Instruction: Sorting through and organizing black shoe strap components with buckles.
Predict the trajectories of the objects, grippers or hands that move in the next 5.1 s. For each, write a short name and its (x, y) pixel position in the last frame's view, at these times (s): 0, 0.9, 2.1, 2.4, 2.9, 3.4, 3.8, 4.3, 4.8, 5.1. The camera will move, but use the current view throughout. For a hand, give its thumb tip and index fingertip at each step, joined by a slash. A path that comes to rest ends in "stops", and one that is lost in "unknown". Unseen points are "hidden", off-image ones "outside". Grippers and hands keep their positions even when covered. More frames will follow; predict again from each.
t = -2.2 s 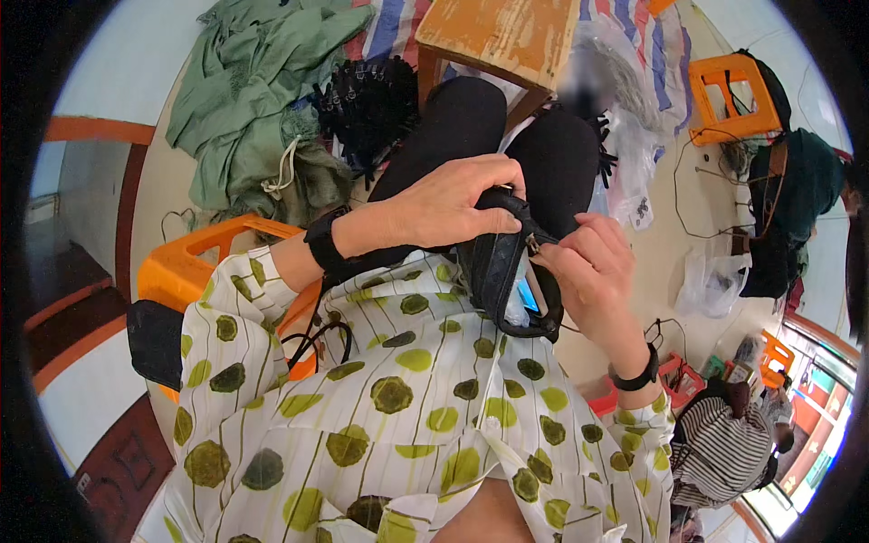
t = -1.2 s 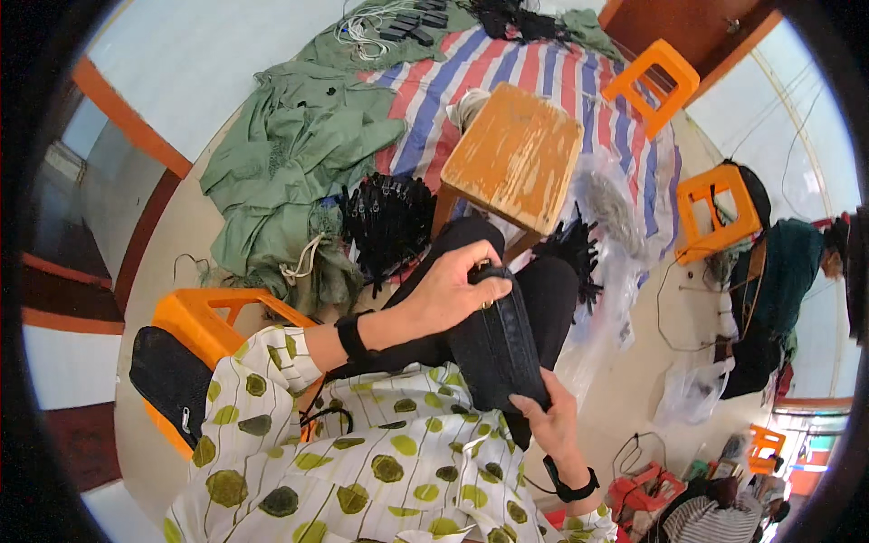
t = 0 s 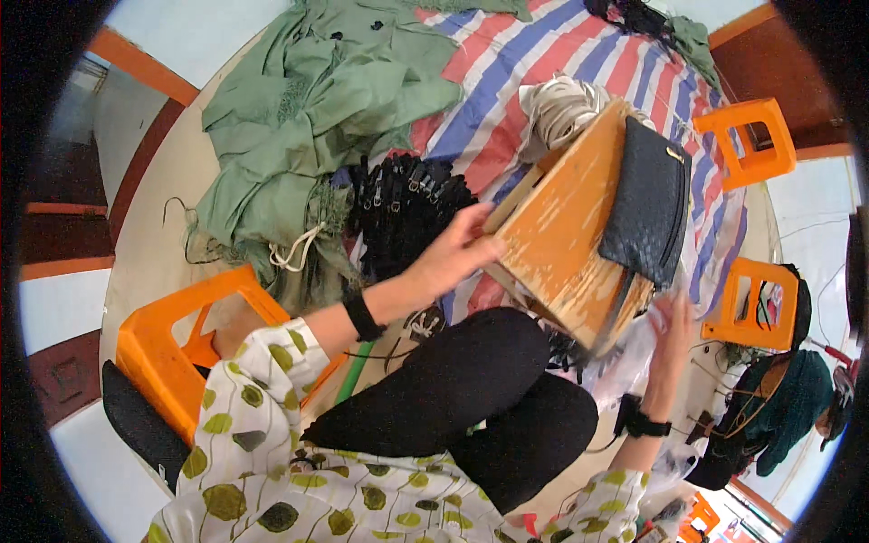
green woven sack: (310, 122) (310, 122) (310, 122) (310, 122) (310, 122) (310, 122) (310, 122) (310, 122) (262, 184) (257, 193)
left hand: (505, 244)/(493, 210) (528, 230)/(516, 204) (365, 374)/(354, 366) (368, 415)/(366, 389) (238, 433)/(247, 404) (210, 444)/(223, 416) (223, 444)/(232, 418) (343, 296)/(352, 279) (281, 267)/(280, 261) (314, 268)/(313, 269)
right hand: (685, 301)/(680, 291) (666, 270)/(649, 254) (515, 461)/(513, 456) (573, 465)/(576, 453) (283, 462)/(282, 420) (253, 460)/(253, 410) (300, 513)/(283, 475) (560, 393)/(559, 370) (428, 285)/(424, 276) (423, 288)/(419, 289)

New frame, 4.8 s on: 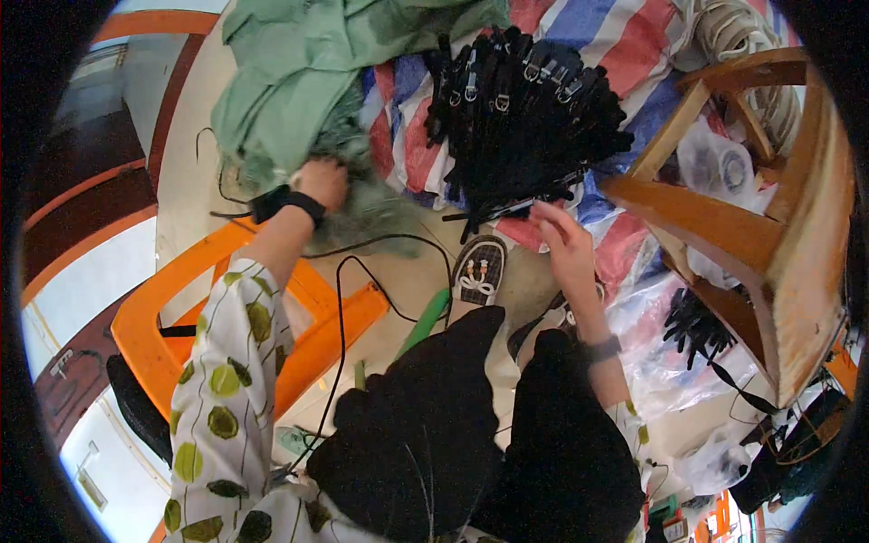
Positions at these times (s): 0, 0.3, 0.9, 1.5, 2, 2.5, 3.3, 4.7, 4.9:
small bunch of black buckle straps: hidden hidden hidden (548, 219) (551, 233) (584, 244) (554, 239) (564, 235) (581, 243)
left hand: (337, 189)/(337, 181) (380, 191)/(379, 192) (503, 202)/(500, 198) (518, 218)/(528, 222) (541, 256)/(553, 263) (516, 228)/(504, 210) (524, 251)/(532, 268) (542, 255)/(550, 269) (539, 250)/(549, 259)
right hand: (545, 225)/(539, 210) (534, 225)/(528, 223) (533, 209)/(535, 215) (579, 203)/(580, 215) (554, 224)/(538, 235) (582, 235)/(563, 236) (552, 238)/(539, 238) (562, 241)/(554, 242) (573, 240)/(568, 241)

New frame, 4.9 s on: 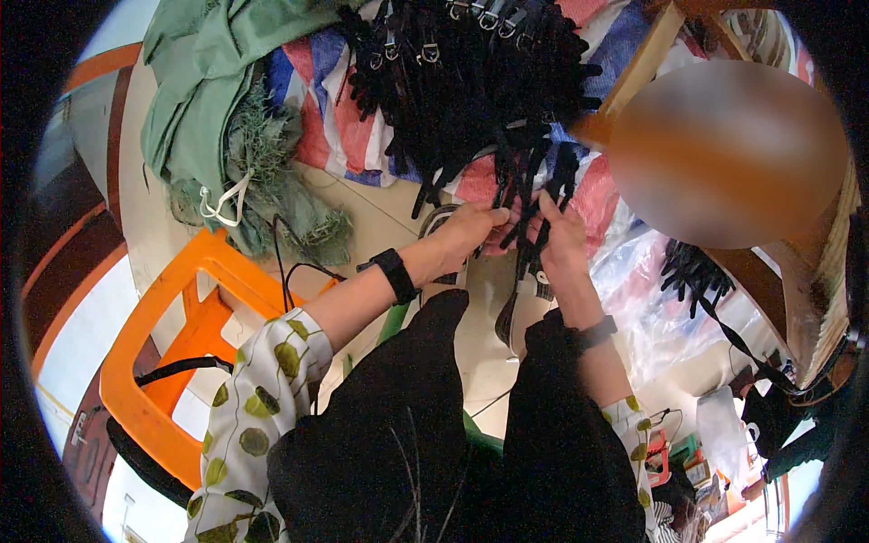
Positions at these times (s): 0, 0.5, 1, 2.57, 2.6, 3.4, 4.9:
small bunch of black buckle straps: (554, 197) (547, 200) (547, 198) (563, 216) (565, 217) (571, 207) (543, 208)
left hand: (507, 211)/(520, 220) (518, 214)/(523, 218) (517, 216)/(524, 222) (520, 221)/(519, 231) (509, 208)/(508, 218) (523, 247)/(529, 259) (430, 189)/(416, 189)
right hand: (544, 195)/(538, 196) (540, 194)/(534, 190) (538, 195)/(530, 193) (552, 218)/(542, 221) (557, 215)/(548, 218) (556, 213)/(548, 215) (533, 220)/(527, 229)

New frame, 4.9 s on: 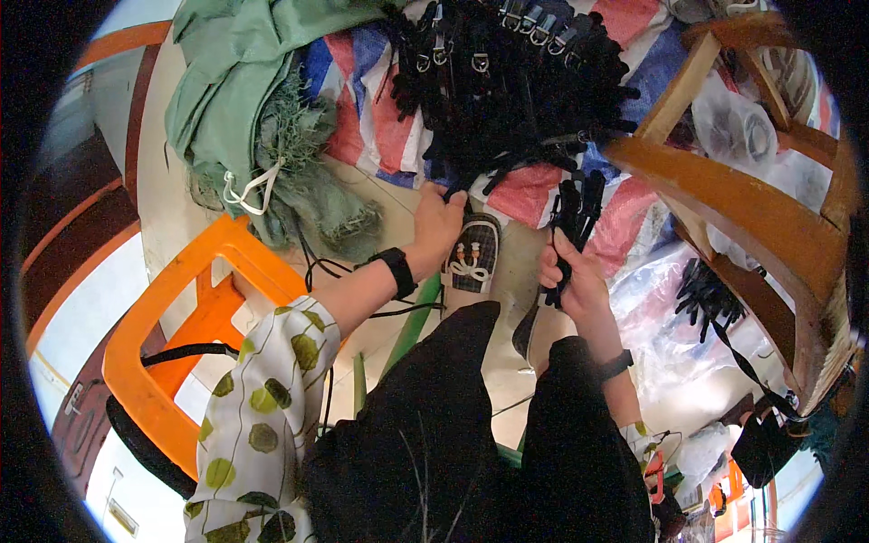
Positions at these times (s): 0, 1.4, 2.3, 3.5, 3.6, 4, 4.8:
large bundle of black buckle straps: (509, 88) (509, 88) (509, 88) (509, 88) (509, 88) (509, 88) (482, 48)
small bunch of black buckle straps: (573, 224) (593, 221) (579, 211) (573, 219) (577, 223) (599, 226) (588, 238)
left hand: (462, 196)/(447, 194) (543, 250)/(550, 272) (541, 255)/(550, 271) (551, 275)/(540, 244) (546, 275)/(540, 248) (556, 184)/(573, 164) (519, 126)/(533, 104)
right hand: (563, 236)/(555, 244) (570, 228)/(562, 237) (558, 224)/(558, 228) (555, 236)/(550, 237) (559, 239)/(550, 237) (579, 250)/(574, 260) (571, 261)/(563, 273)

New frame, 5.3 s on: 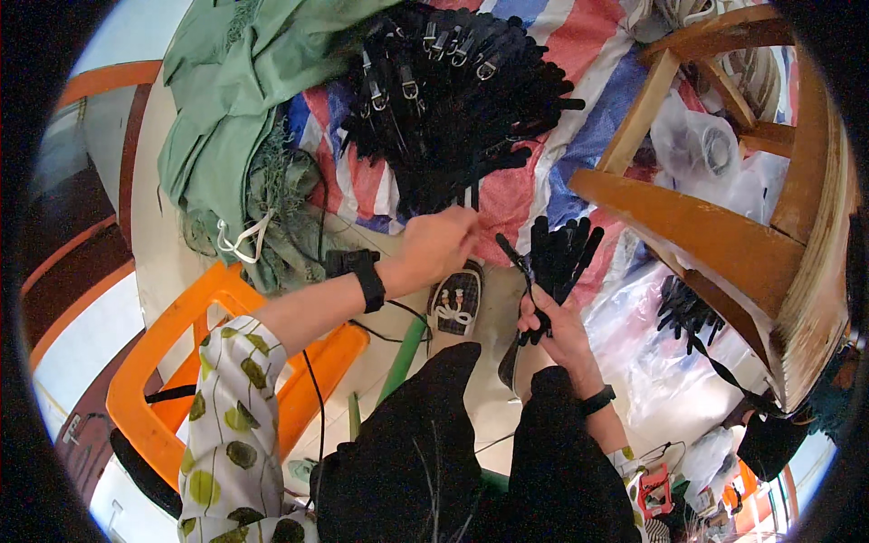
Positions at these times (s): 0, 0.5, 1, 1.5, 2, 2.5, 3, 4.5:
small bunch of black buckle straps: (557, 267) (551, 265) (558, 266) (557, 256) (566, 259) (564, 249) (532, 236) (535, 202)
left hand: (472, 235)/(468, 224) (457, 194)/(445, 182) (454, 178)/(437, 166) (485, 150)/(440, 149) (444, 179)/(442, 176) (507, 245)/(523, 243) (517, 255)/(521, 266) (529, 263)/(528, 247)
right hand: (540, 292)/(533, 295) (539, 283)/(531, 292) (544, 287)/(539, 293) (541, 278)/(536, 287) (548, 280)/(540, 289) (546, 262)/(535, 262) (517, 262)/(520, 250) (553, 237)/(542, 238)

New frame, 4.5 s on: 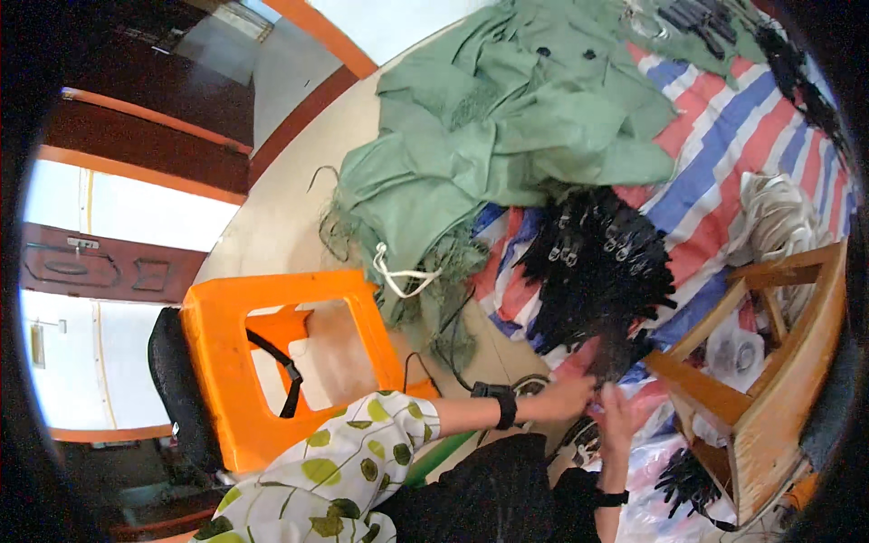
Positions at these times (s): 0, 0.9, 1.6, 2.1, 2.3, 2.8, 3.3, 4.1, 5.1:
green woven sack: (468, 149) (464, 148) (425, 145) (414, 166) (412, 172) stops
large bundle of black buckle straps: (597, 269) (597, 269) (597, 269) (597, 269) (597, 269) (599, 273) (618, 282) stops
small bunch of black buckle straps: (614, 360) (613, 378) (608, 372) (611, 383) (600, 375) (611, 365) (614, 368) (607, 377) (592, 363)
red, white and blue striped tarp: (720, 156) (720, 156) (720, 156) (720, 156) (720, 156) (720, 156) (720, 156) (655, 187) (633, 189)
left hand: (591, 400)/(593, 390) (416, 231)/(415, 230) (336, 158)/(337, 150) (392, 214)/(391, 206) (478, 196)/(466, 193) (536, 213)/(521, 188) (597, 240)/(585, 225) (476, 215)/(461, 197) (490, 308)/(500, 296)
right hand: (616, 388)/(606, 387) (598, 427)/(591, 435) (589, 422)/(583, 429) (593, 426)/(586, 433) (575, 416)/(571, 421) (640, 330)/(636, 325) (649, 325)/(646, 326) (649, 363)/(642, 361) (568, 370)/(559, 374)

